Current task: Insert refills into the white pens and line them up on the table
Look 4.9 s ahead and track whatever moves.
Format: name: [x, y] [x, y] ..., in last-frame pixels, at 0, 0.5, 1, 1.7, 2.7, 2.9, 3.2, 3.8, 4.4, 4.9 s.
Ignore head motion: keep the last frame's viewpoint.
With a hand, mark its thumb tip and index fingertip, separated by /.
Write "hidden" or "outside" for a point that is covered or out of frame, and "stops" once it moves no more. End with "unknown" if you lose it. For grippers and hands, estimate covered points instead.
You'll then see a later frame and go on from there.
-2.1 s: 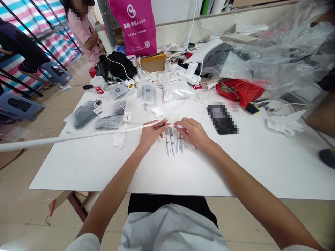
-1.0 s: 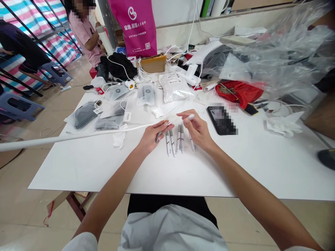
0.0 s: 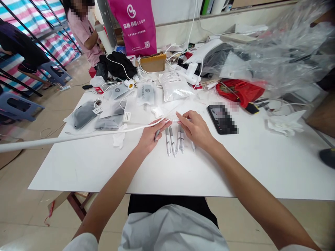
white pen with grey grip: [180, 122] [177, 124] [185, 117] [174, 128] [171, 127] [170, 127] [173, 124] stops
left hand: [167, 122]/[167, 120] [169, 122]/[166, 120] [173, 124]/[170, 123] [170, 123]/[169, 120] [164, 128]/[167, 123] [168, 127]/[167, 126] [168, 124]/[167, 119] [166, 123]/[167, 121] [168, 127]/[172, 126] [170, 126]/[169, 121]
right hand: [180, 124]/[174, 114] [177, 126]/[173, 124] [189, 113]/[192, 116] [173, 127]/[174, 126] [176, 128]/[170, 127] [175, 129]/[167, 128] [176, 127]/[173, 126] stops

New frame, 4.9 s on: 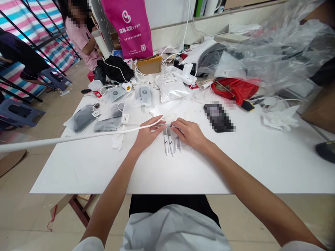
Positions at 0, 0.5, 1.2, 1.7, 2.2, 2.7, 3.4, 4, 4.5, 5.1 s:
white pen with grey grip: [170, 126] [169, 126] [169, 126] [180, 118] [202, 115] [205, 118] [200, 106] [189, 134] [186, 137] [186, 138]
white pen with grey grip: [166, 142] [166, 142] [166, 142] [166, 142] [166, 142] [166, 142] [166, 142] [162, 143] [154, 146] [176, 118]
white pen with grey grip: [170, 142] [170, 142] [170, 142] [170, 142] [170, 142] [170, 142] [170, 142] [170, 142] [165, 141] [163, 144]
grey pen grip section: hidden hidden hidden hidden hidden hidden hidden hidden [160, 135] [170, 122]
left hand: [166, 126]/[166, 122] [169, 128]/[167, 123] [168, 128]/[166, 124] [166, 125]/[166, 122] [168, 129]/[168, 128] [167, 131]/[165, 130] [172, 135]/[169, 131] [165, 133]/[166, 128] [164, 136]/[164, 135] [165, 124]/[167, 123]
right hand: [172, 128]/[171, 128] [172, 129]/[170, 128] [172, 128]/[170, 129] [179, 118]/[178, 117] [211, 98]/[208, 109] [217, 101]/[214, 114] [219, 91]/[207, 102] [190, 148]/[185, 132] [190, 147]/[186, 133] [184, 105]/[181, 115]

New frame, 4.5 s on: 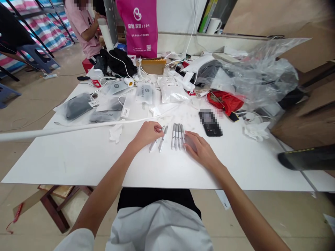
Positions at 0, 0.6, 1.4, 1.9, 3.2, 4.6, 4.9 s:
white pen with grey grip: [154, 142] [182, 115] [199, 116] [193, 120] [186, 117] [181, 119] [181, 118]
grey pen grip section: [159, 132] [173, 120] [185, 125] [178, 129] [177, 120] [169, 123] [169, 122]
left hand: [163, 133]/[162, 133] [168, 121]/[168, 121] [173, 126]/[176, 126] [177, 134]/[175, 130] [175, 129]/[173, 119] [168, 119]/[167, 126] [168, 119]/[168, 121]
right hand: [186, 146]/[184, 132] [189, 106]/[183, 115] [216, 103]/[202, 122] [209, 106]/[196, 125] [202, 104]/[191, 119] [184, 111]/[177, 119] [177, 116]/[176, 119]

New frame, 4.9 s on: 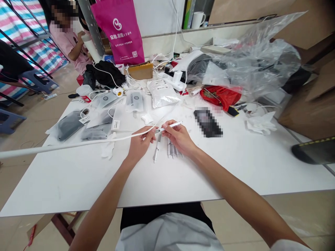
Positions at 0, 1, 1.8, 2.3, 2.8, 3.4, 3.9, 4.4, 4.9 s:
white pen with grey grip: [168, 128] [166, 127] [169, 124] [178, 118] [175, 119] [173, 119] [170, 120] [176, 117] [179, 116]
grey pen grip section: [158, 131] [155, 138] [155, 141] [150, 140] [151, 138] [153, 139] [154, 142] stops
left hand: [156, 129]/[159, 130] [159, 132]/[159, 137] [159, 133]/[163, 137] [155, 130]/[156, 126] [155, 129]/[156, 128] [156, 128]/[157, 130] [159, 129]/[166, 138] [160, 129]/[168, 137] [162, 134]/[163, 130]
right hand: [164, 125]/[165, 127] [163, 128]/[165, 122] [170, 122]/[173, 118] [177, 117]/[181, 115] [173, 119]/[177, 117] [172, 119]/[176, 119] [169, 123]/[172, 119] [173, 119]/[176, 117] [177, 116]/[180, 115]

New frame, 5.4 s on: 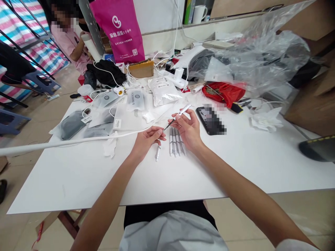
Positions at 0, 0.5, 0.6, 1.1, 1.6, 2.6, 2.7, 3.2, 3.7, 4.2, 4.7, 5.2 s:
white pen with grey grip: [182, 112] [179, 114] [176, 116] [183, 113] [182, 112] [178, 115] [175, 117] [173, 120] [169, 123] [166, 131] [170, 122] [166, 126]
left hand: [164, 131]/[163, 131] [165, 132]/[164, 134] [164, 131]/[164, 133] [160, 127]/[165, 128] [164, 131]/[169, 133] [167, 133]/[169, 136] [167, 132]/[170, 134] [162, 127]/[165, 129] [161, 131]/[161, 127] [160, 130]/[158, 127] stops
right hand: [177, 115]/[183, 114] [174, 120]/[178, 114] [173, 121]/[176, 115] [178, 114]/[184, 113] [176, 117]/[181, 113] [174, 119]/[177, 115] [172, 121]/[175, 117] [170, 123]/[173, 118] [163, 130]/[166, 125] [164, 133]/[159, 130] [166, 125]/[171, 122] [168, 122]/[168, 121]

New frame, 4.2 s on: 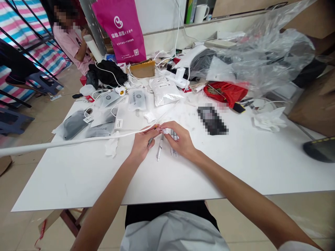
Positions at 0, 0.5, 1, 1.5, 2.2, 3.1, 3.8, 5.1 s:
white pen with grey grip: [167, 131] [170, 122] [166, 126] [164, 131] [164, 133] [170, 124] stops
grey pen grip section: [150, 142] [149, 142] [150, 142] [149, 142] [151, 142] hidden hidden [151, 133]
right hand: [164, 132]/[160, 130] [167, 124]/[171, 122] [169, 122]/[169, 120] [165, 126]/[162, 127] [163, 128]/[160, 129] [167, 124]/[172, 115] [165, 125]/[172, 117] [168, 123]/[173, 120]

